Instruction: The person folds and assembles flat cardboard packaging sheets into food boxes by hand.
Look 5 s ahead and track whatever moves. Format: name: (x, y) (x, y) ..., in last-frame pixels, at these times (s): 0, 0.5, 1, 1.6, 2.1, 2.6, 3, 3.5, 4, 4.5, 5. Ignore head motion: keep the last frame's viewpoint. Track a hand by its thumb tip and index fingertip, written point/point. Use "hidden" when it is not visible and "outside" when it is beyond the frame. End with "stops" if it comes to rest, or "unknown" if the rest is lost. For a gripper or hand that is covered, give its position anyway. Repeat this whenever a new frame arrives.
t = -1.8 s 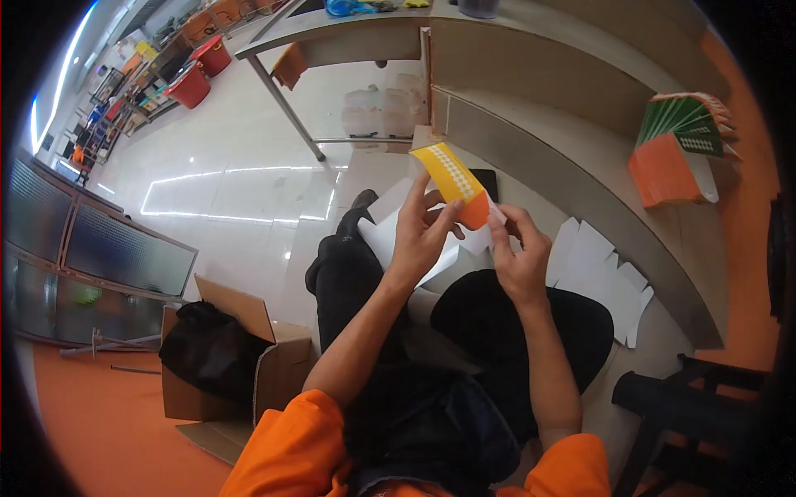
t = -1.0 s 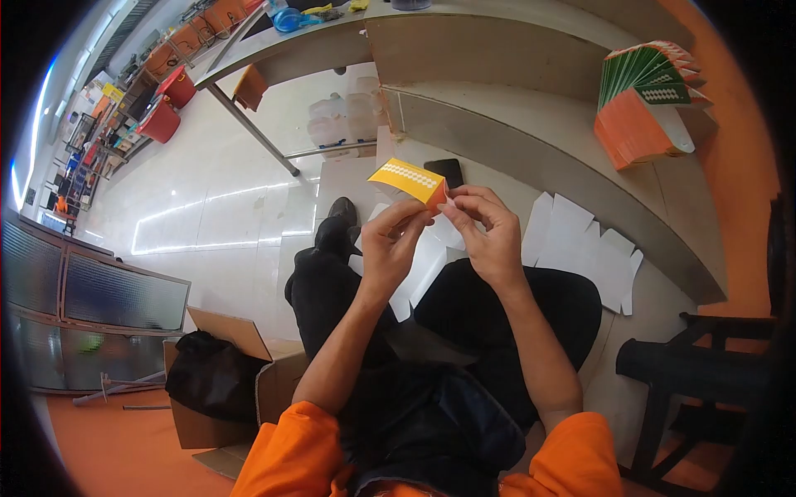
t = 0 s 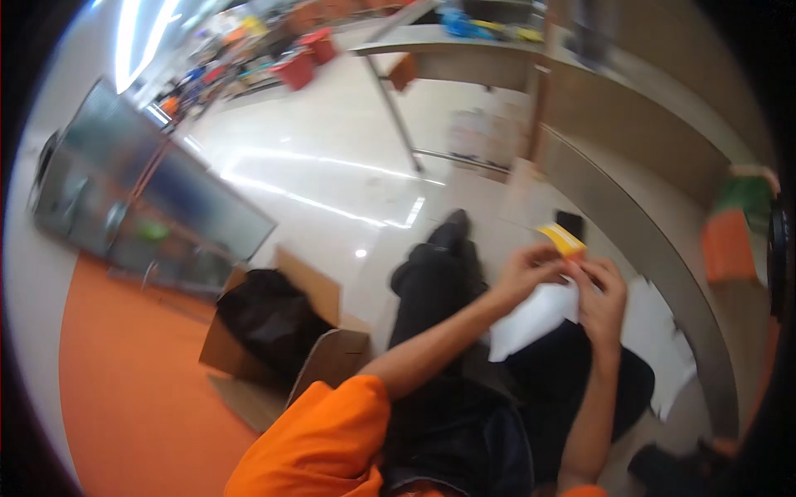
orange, yellow and green printed cardboard food box: (550, 292) (555, 298) (532, 294) (544, 318) (539, 313) (543, 279) (531, 278) (536, 290) (540, 298) (536, 306) (536, 289)
left hand: (563, 264)/(569, 255) (568, 281)/(581, 261) (561, 276)/(564, 228) (570, 316)/(570, 276) (572, 309)/(565, 281) (568, 295)/(557, 292) (560, 274)/(549, 277) (563, 274)/(563, 275) (567, 279)/(567, 280) (563, 286)/(566, 279) (560, 277)/(564, 266)
right hand: (576, 268)/(578, 264) (577, 269)/(591, 264) (564, 270)/(575, 245) (579, 266)/(587, 279) (572, 271)/(574, 278) (587, 266)/(587, 273) (571, 272)/(572, 269) (576, 270)/(578, 260) (579, 271)/(580, 266) (572, 277)/(575, 274) (570, 280)/(570, 273)

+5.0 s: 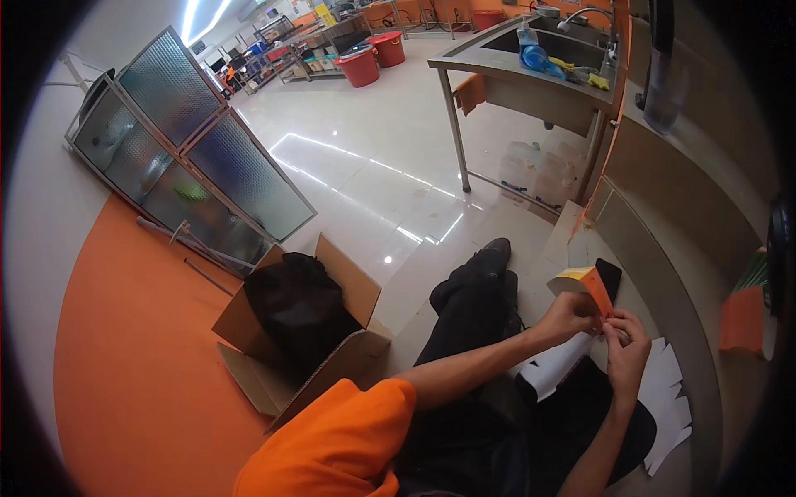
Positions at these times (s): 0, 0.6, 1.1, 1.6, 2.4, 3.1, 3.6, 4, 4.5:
orange, yellow and green printed cardboard food box: (575, 329) (595, 312) (577, 299) (580, 283) (578, 322) (581, 349) (589, 354) (590, 341) (595, 328)
left hand: (597, 322)/(602, 313) (592, 337)/(606, 321) (600, 325)/(602, 311) (600, 303)/(602, 295) (579, 291)/(575, 269) (589, 279)/(586, 303) (592, 289)/(580, 313) (598, 296)/(584, 317) (591, 291)/(585, 299)
right hand: (606, 327)/(608, 320) (626, 315)/(631, 310) (630, 304)/(631, 300) (610, 312)/(625, 299) (628, 317)/(618, 302) (638, 315)/(618, 322) (647, 312)/(626, 318) (652, 317)/(633, 325) (623, 320)/(618, 316)

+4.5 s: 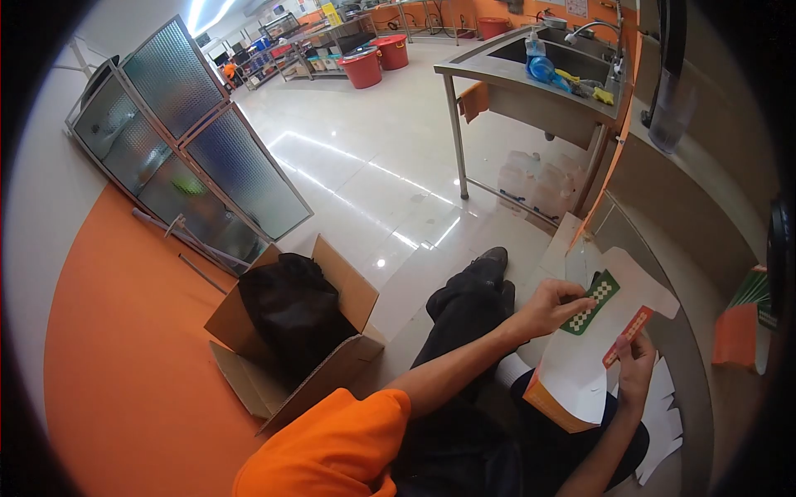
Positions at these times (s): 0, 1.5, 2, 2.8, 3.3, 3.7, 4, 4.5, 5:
orange, yellow and green printed cardboard food box: (595, 342) (604, 327) (569, 350) (576, 343) (578, 353) (566, 353) (569, 338) (576, 346) (574, 351)
left hand: (592, 306)/(586, 313) (576, 324)/(583, 314) (584, 287)/(574, 303) (598, 324)/(600, 319) (600, 329)/(605, 322) (597, 331)/(606, 318) (599, 324)/(608, 314) (597, 335)/(614, 319) (578, 300)/(579, 281)
right hand: (622, 334)/(616, 330) (619, 335)/(628, 321) (596, 334)/(602, 320) (610, 330)/(613, 324) (614, 328)/(616, 327) (607, 330)/(605, 327) (609, 332)/(607, 327) (608, 330)/(615, 325) (616, 327)/(627, 317)

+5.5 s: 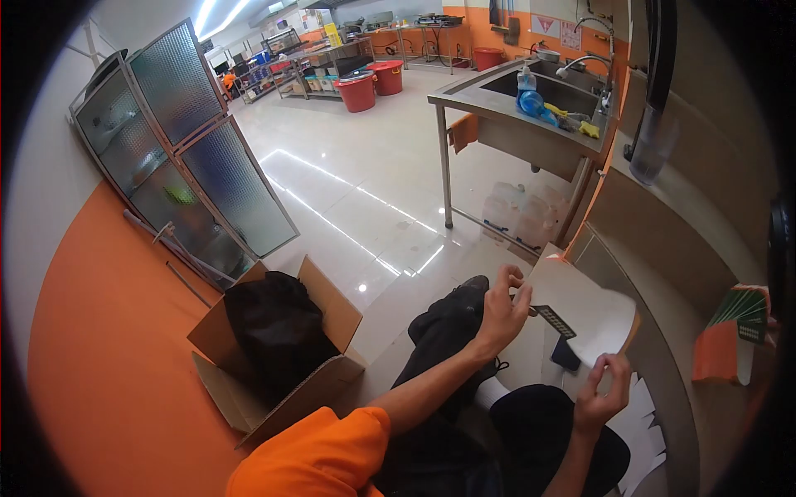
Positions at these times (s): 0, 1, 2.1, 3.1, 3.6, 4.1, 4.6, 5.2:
orange, yellow and green printed cardboard food box: (582, 311) (586, 311) (530, 334) (539, 333) (541, 315) (537, 326) (558, 385) (557, 413)
left hand: (530, 287)/(524, 279) (568, 364)/(570, 358) (571, 357)/(570, 360) (569, 365)/(570, 360) (572, 350)/(575, 350) (570, 354)/(571, 342) (585, 364)/(588, 352) (570, 357)/(554, 363)
right hand: (599, 359)/(605, 356) (601, 355)/(586, 354) (582, 355)/(580, 352) (582, 372)/(581, 368) (573, 358)/(588, 344) (588, 352)/(590, 348) (606, 353)/(605, 355) (586, 356)/(582, 363)

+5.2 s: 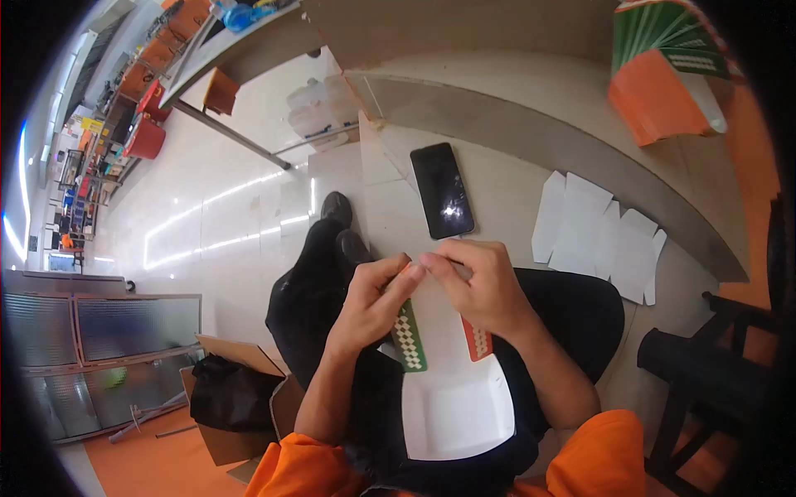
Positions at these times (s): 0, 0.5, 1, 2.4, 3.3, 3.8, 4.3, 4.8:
orange, yellow and green printed cardboard food box: (448, 354) (414, 319) (409, 303) (370, 334) (498, 304) (435, 240) (380, 217) (765, 179)
left hand: (415, 267)/(403, 287) (421, 294)/(412, 298) (409, 287)/(406, 286) (338, 291)/(353, 287) (508, 217)/(473, 249) (410, 125)/(429, 161) (321, 95)/(394, 140) (507, 171)/(505, 158)
right hand: (431, 257)/(440, 262) (410, 309)/(436, 296) (417, 285)/(426, 276) (413, 249)/(426, 255) (542, 171)/(553, 207) (475, 226)/(509, 144) (417, 244)/(479, 127) unknown

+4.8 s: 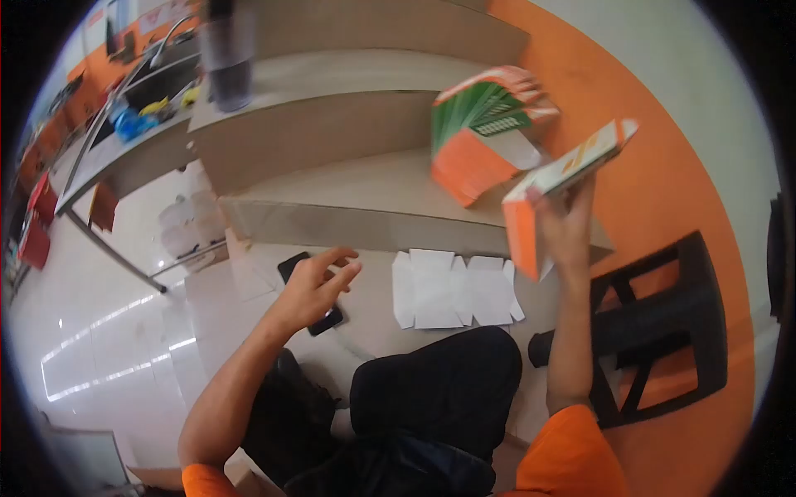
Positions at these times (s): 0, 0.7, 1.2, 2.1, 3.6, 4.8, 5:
orange, yellow and green printed cardboard food box: (557, 189) (520, 111) (500, 96) (499, 104) (510, 144) hidden hidden
flat white die-cut cardboard sheet: (455, 291) (455, 291) (455, 291) (455, 291) (448, 279) (461, 260) (472, 252)
left hand: (357, 266)/(354, 256) (457, 126)/(443, 89) (479, 70)/(470, 63) (484, 65)/(471, 64) (380, 302)/(375, 296) (421, 298)/(421, 288) (421, 297)/(421, 286)
right hand: (519, 192)/(572, 150) (486, 102)/(510, 72) (469, 104)/(503, 69) (467, 120)/(503, 86) (449, 319)/(444, 311) (467, 292)/(476, 291) (477, 277)/(480, 280)

